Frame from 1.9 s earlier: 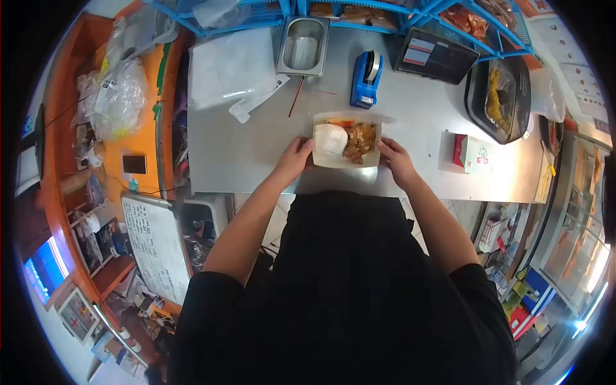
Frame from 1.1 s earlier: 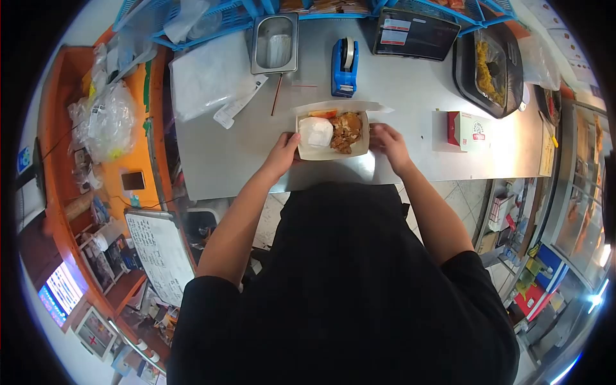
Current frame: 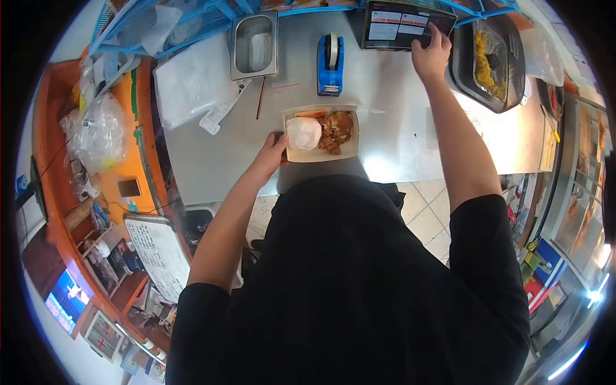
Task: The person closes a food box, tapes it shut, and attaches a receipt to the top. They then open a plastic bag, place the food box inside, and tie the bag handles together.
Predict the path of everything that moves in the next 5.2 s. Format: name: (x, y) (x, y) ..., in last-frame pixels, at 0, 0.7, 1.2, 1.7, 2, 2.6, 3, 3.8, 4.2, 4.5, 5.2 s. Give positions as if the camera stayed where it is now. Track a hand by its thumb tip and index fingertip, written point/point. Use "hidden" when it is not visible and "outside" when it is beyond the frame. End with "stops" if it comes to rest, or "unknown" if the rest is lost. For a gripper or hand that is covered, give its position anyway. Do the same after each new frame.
red cardboard food box: (321, 134) (321, 134) (320, 132) (320, 133) (320, 133) (321, 138) (320, 141) (319, 144) (319, 146) stops
left hand: (285, 133)/(287, 138) (284, 133)/(288, 136) (283, 134)/(290, 141) (256, 134)/(261, 135) (247, 79)/(251, 74) (307, 155)/(308, 132) (303, 158)/(304, 134) (305, 152)/(284, 131) (302, 150)/(284, 132) (297, 153)/(280, 135) (299, 156)/(276, 131)
right hand: (416, 42)/(431, 23) (386, 140)/(389, 123) (385, 140)/(388, 122) (392, 118)/(395, 104) (358, 67)/(354, 57) (346, 149)/(344, 127) (342, 144)/(354, 121) (344, 138)/(352, 118) (342, 139)/(351, 124) (339, 145)/(355, 135) (343, 147)/(360, 121)

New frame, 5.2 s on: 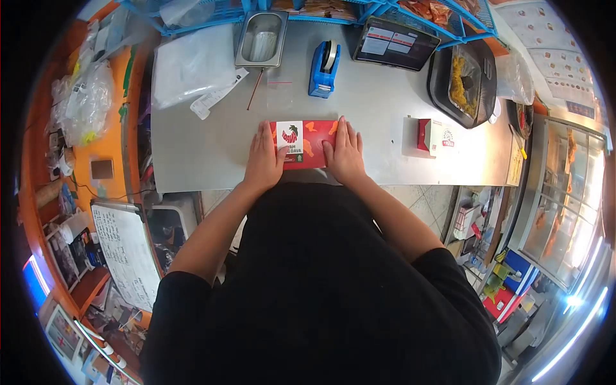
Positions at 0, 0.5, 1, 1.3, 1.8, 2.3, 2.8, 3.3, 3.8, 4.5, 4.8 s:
red cardboard food box: (304, 143) (304, 145) (303, 144) (303, 143) (305, 146) (296, 151) (263, 138) (272, 130) (281, 121) (284, 122) (286, 122)
left hand: (285, 147)/(267, 122) (290, 154)/(296, 130) (291, 167)/(306, 143) (293, 165)/(307, 144) (297, 169)/(309, 151) (292, 179)/(297, 152) (268, 161)/(257, 140) (274, 154)/(269, 129) (281, 147)/(277, 121) (282, 148)/(280, 122) (288, 147)/(283, 123)
right hand: (327, 144)/(345, 122) (318, 156)/(322, 125) (318, 168)/(312, 133) (318, 170)/(311, 134) (322, 171)/(309, 146) (314, 178)/(303, 149) (323, 86)/(328, 82) (341, 69)/(338, 73) (349, 91)/(351, 100) (348, 86)/(351, 92) (348, 91)/(349, 96)

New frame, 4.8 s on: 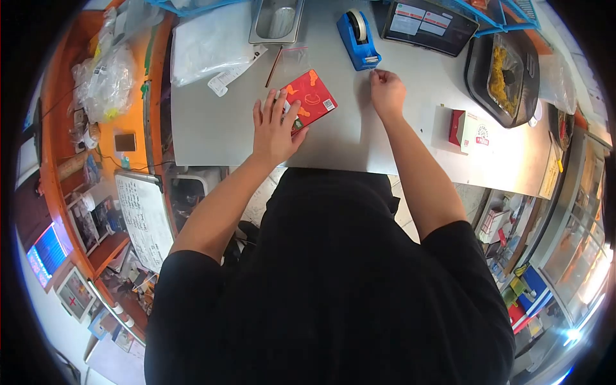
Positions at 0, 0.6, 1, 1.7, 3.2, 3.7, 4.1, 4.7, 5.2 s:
red cardboard food box: (303, 101) (310, 102) (308, 103) (308, 102) (318, 118) (310, 120) stops
white paper receipt: (237, 71) (237, 71) (237, 71) (237, 71) (238, 73) (280, 126) (291, 139) (314, 119) (313, 122)
left hand: (305, 128)/(299, 102) (309, 128)/(302, 104) (308, 129)/(302, 104) (310, 128)/(303, 104) (229, 88)/(222, 82) (292, 140)/(295, 142) (306, 147)/(304, 151) (299, 155)/(281, 156) (305, 138)/(312, 98)
right hand: (373, 72)/(375, 77) (317, 120)/(318, 130) (312, 120)/(317, 131) (318, 122)/(318, 128) (331, 121)/(343, 111) (307, 123)/(306, 131) (289, 127)/(293, 140) (317, 116)/(325, 118) (346, 121)/(352, 124)

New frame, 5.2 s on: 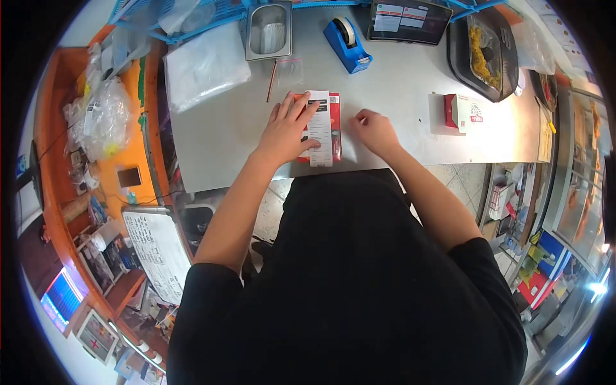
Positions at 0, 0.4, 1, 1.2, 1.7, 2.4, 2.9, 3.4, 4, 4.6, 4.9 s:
red cardboard food box: (319, 127) (319, 127) (319, 127) (319, 127) (319, 127) (319, 127) (319, 127) (321, 129) (331, 135) (343, 129) (339, 132)
white paper receipt: (320, 128) (320, 126) (317, 121) (317, 121) (318, 123) (318, 125) (319, 127) (321, 130) (332, 135) (336, 130) (332, 136)
left hand: (315, 144)/(316, 105) (314, 153)/(317, 105) (313, 153)/(315, 105) (313, 152)/(317, 105) (313, 152)/(317, 105) (313, 152)/(315, 105) (314, 153)/(317, 106) (318, 153)/(297, 126) (360, 169)/(329, 161) (352, 149)/(377, 121) (337, 145)/(372, 121)
right hand: (350, 123)/(356, 124) (368, 49)/(370, 48) (364, 58)/(362, 60) (367, 72)/(368, 75) (364, 87)/(367, 89) (317, 89)/(320, 89) (356, 83)/(358, 82) (353, 49)/(353, 58) (359, 72)/(361, 75) (368, 88)/(369, 92) (399, 132)/(399, 141)

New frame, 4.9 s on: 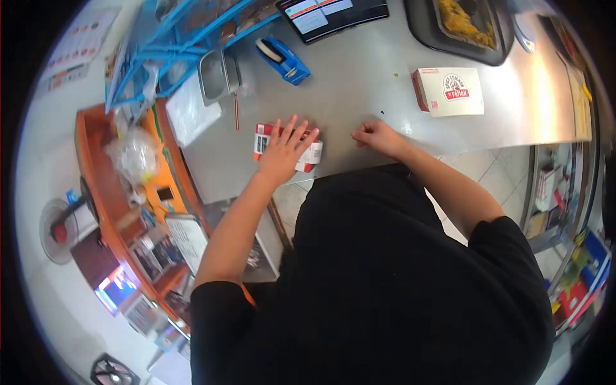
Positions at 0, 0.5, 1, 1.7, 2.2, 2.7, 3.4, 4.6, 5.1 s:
red cardboard food box: (288, 147) (230, 152) (189, 187) (177, 193) (169, 192) (169, 193) (168, 198) (243, 162) (286, 133)
white paper receipt: (289, 149) (231, 150) (191, 187) (178, 196) (168, 198) (167, 197) (165, 203) (232, 164) (271, 138)
left hand: (292, 158)/(315, 129) (234, 173)/(212, 129) (197, 201)/(164, 171) (188, 205)/(147, 180) (182, 201)/(133, 185) (180, 204)/(132, 184) (182, 209)/(129, 189) (242, 173)/(250, 166) (182, 121)/(181, 116)
right hand: (350, 133)/(359, 141) (265, 151)/(272, 157) (190, 188)/(201, 188) (192, 186)/(201, 183) (154, 213)/(166, 211) (166, 193)/(181, 189) (166, 198)/(174, 197) (274, 162)/(281, 167) (268, 162)/(249, 131)

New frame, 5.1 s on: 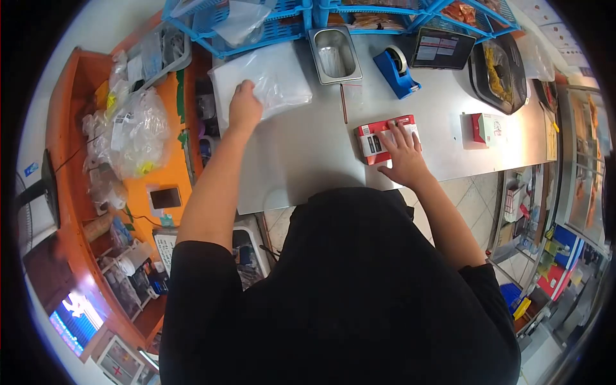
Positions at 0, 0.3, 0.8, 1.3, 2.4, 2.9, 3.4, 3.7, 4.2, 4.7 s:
red cardboard food box: (388, 140) (395, 124) stops
white paper receipt: (387, 141) (394, 123) stops
clear plastic bag: (264, 87) (262, 84) (262, 86) (348, 124) (467, 205) (453, 186) (447, 197) (452, 191) (417, 197) (361, 192)
left hand: (253, 92)/(254, 85) (267, 101)/(254, 97) (239, 72)/(238, 71) (379, 191)/(375, 190) (452, 215)/(446, 194) (445, 202)/(441, 196) (432, 204)/(427, 200) (445, 210)/(441, 203) (405, 207)/(399, 208) (327, 203)/(330, 192)
right hand: (383, 163)/(380, 127) (383, 141)/(387, 111) (374, 155)/(376, 135) (414, 119)/(366, 128) (491, 191)/(481, 192) (472, 176)/(466, 166) (471, 192)/(471, 184) (460, 217)/(452, 215) (432, 207)/(434, 203) (353, 215)/(360, 210)

